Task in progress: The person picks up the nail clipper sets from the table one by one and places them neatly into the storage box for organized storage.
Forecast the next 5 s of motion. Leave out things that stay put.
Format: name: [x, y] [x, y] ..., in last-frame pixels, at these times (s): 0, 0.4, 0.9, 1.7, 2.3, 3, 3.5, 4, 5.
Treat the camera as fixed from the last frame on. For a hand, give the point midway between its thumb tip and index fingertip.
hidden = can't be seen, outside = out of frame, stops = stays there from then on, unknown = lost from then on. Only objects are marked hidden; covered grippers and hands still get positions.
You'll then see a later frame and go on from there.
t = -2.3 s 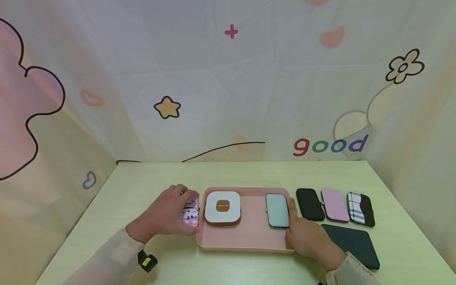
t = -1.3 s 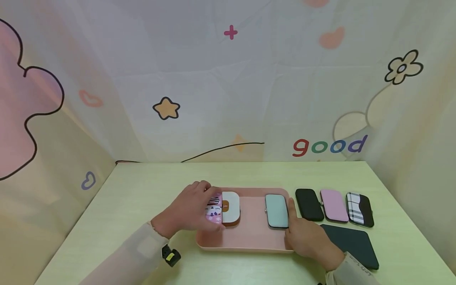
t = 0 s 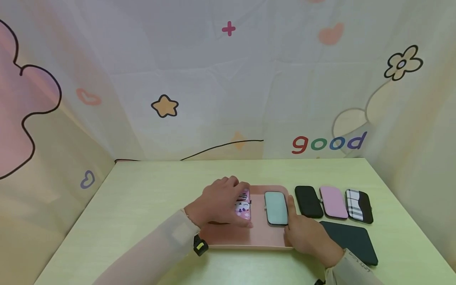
pink cartoon-patterned nail clipper case: [241, 204] [246, 204] [252, 204] [255, 209] stops
left hand: [251, 202] [256, 201] [261, 202] [262, 206] [264, 206] [265, 205] [264, 206] [259, 210] [259, 208]

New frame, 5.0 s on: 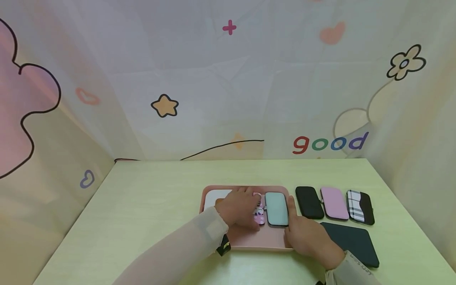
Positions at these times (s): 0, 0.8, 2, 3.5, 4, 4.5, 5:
pink cartoon-patterned nail clipper case: [257, 210] [246, 211] stops
left hand: [259, 209] [246, 200] [211, 208] [206, 209] stops
right hand: [285, 207] [285, 206] [285, 207] [285, 208] [283, 205] [305, 215] [331, 239]

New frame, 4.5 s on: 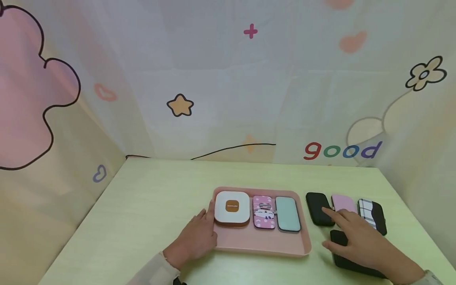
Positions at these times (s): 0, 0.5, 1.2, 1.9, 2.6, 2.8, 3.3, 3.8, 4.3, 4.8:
large dark green nail clipper case: [351, 256] [351, 256] [353, 248] [338, 221] [309, 207] [301, 204] [281, 201] [261, 205] [247, 205] [240, 207]
right hand: [316, 221] [342, 247] [338, 244] [327, 218] [301, 206] [294, 203] [276, 200] [259, 204] [246, 204] [238, 207]

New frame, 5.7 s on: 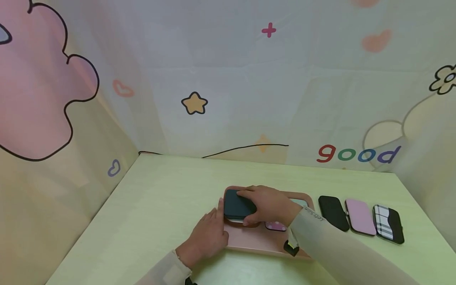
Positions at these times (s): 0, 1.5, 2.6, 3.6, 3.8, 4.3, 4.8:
right hand: [240, 203] [246, 204] [298, 195] [319, 208] stops

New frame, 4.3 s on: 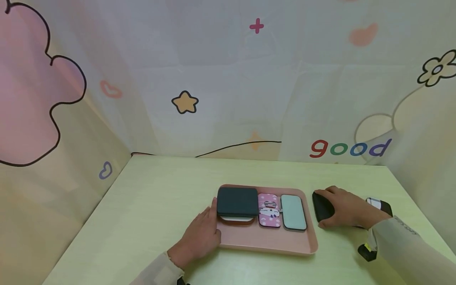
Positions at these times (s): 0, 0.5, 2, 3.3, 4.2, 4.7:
small black nail clipper case: [326, 207] [326, 206] [318, 202] [298, 207] [294, 210] [294, 210]
right hand: [310, 205] [310, 203] [304, 200] [286, 204] [283, 207] [283, 208]

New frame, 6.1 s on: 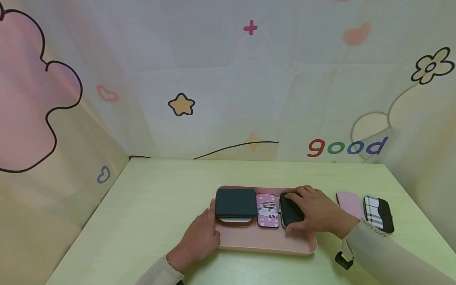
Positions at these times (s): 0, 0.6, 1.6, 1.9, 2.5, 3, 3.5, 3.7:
right hand: [283, 209] [284, 209] [307, 199] [313, 201] [323, 203] [330, 203] stops

